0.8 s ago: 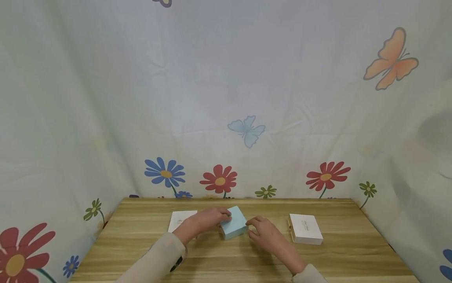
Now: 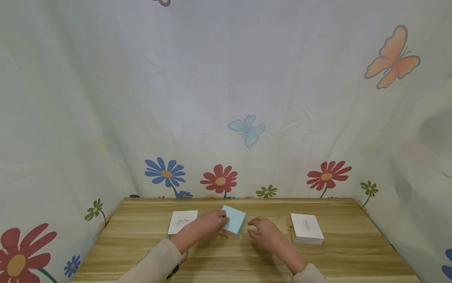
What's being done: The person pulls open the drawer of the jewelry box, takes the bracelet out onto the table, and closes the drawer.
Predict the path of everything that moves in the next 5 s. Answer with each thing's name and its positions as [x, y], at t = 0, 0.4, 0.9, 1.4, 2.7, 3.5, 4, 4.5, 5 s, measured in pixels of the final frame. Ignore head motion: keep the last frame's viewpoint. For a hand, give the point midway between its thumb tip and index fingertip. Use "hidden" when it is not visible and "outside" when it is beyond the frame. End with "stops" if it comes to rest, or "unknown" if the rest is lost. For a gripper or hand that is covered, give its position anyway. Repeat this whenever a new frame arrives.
light blue jewelry box with drawer: [232, 221] [230, 220] [228, 221] [226, 219] [223, 220] stops
right hand: [243, 226] [242, 225] [242, 224] [242, 225] [239, 222] [231, 219] stops

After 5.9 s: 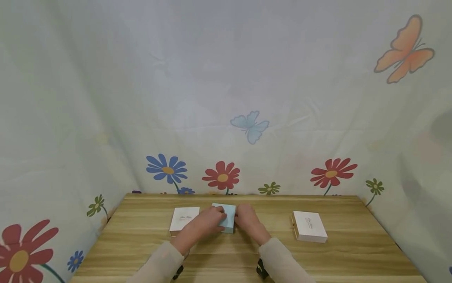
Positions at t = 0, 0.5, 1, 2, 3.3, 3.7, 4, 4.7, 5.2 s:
right hand: [234, 216] [233, 216] [234, 216] [234, 215] [243, 220] [253, 220] [253, 220] [256, 222] [253, 220]

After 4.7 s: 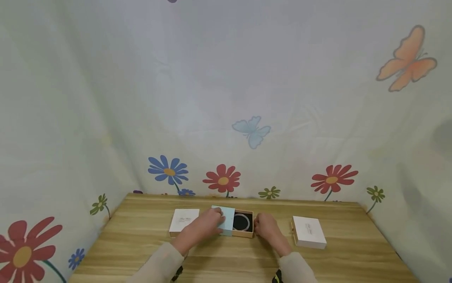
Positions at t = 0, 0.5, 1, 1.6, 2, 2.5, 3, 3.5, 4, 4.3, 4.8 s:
right hand: [255, 225] [251, 223] [252, 222] [252, 222] [252, 222] [253, 219] [240, 215] [231, 217] [231, 218] stops

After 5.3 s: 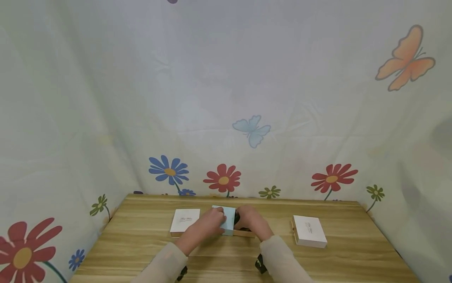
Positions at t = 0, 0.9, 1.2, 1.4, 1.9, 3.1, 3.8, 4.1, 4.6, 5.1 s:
pale translucent bangle bracelet: [242, 222] [240, 221] [241, 220] [240, 221] [239, 223] [236, 237] [234, 244] [230, 246] [227, 247] [226, 247]
right hand: [232, 222] [232, 221] [232, 222] [231, 223] [231, 226] [227, 234] [225, 243] [223, 248] [218, 249] [217, 248]

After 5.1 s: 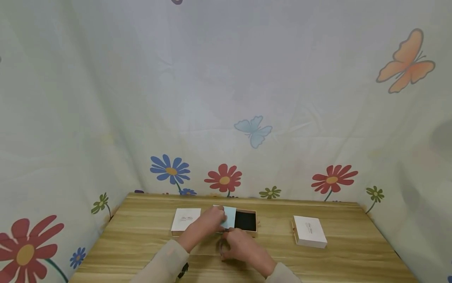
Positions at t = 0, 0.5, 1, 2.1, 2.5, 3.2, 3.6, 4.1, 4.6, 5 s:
right hand: [218, 247] [218, 248] [218, 247] [232, 235] [238, 232] [246, 230] [249, 230] [253, 226] [258, 224] [258, 221]

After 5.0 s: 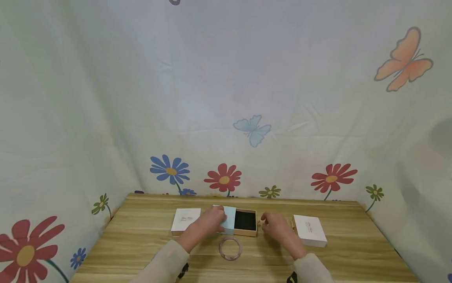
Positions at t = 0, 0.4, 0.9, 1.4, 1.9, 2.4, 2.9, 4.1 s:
right hand: [258, 221] [255, 220] [254, 221] [254, 220] [254, 220] [250, 220] [246, 220] [230, 219]

